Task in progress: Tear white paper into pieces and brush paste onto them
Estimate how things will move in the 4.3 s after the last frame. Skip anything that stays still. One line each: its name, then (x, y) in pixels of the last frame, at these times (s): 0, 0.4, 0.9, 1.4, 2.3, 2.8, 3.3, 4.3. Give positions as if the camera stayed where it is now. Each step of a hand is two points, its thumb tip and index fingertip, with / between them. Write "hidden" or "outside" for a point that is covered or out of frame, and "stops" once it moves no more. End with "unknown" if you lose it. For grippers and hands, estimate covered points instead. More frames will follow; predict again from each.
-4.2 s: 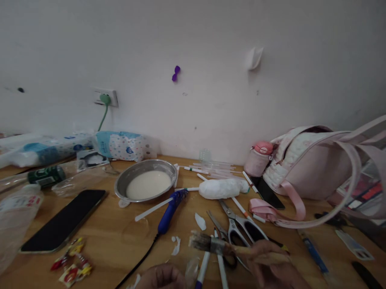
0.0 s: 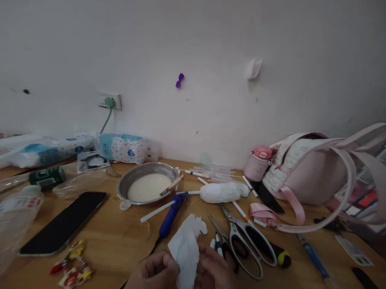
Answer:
white paper piece: (186, 247) (187, 243) (182, 258) (183, 261) (200, 264) (193, 275) (188, 286) outside
right hand: (198, 249)/(187, 251) (186, 263)/(187, 255) (185, 284)/(192, 267) (193, 266)/(191, 259) (204, 256)/(203, 251) (194, 265)/(199, 272) (194, 280)/(184, 275) (187, 287)/outside

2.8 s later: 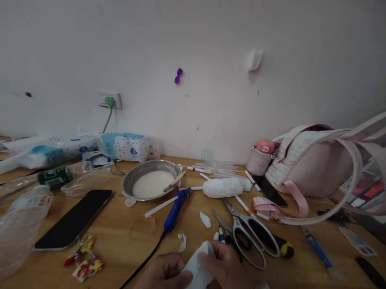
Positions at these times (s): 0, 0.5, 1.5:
white paper piece: (198, 266) (194, 276) (193, 284)
right hand: (199, 257)/(204, 263) (199, 271)/(190, 266) (193, 277)/(192, 282)

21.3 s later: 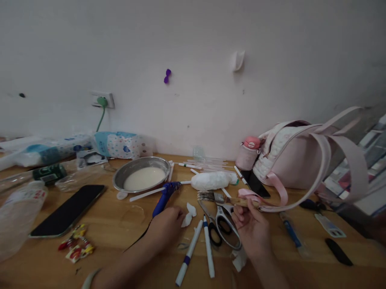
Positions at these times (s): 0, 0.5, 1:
left hand: (184, 214)/(182, 222) (179, 215)/(178, 223) (175, 246)/(178, 256)

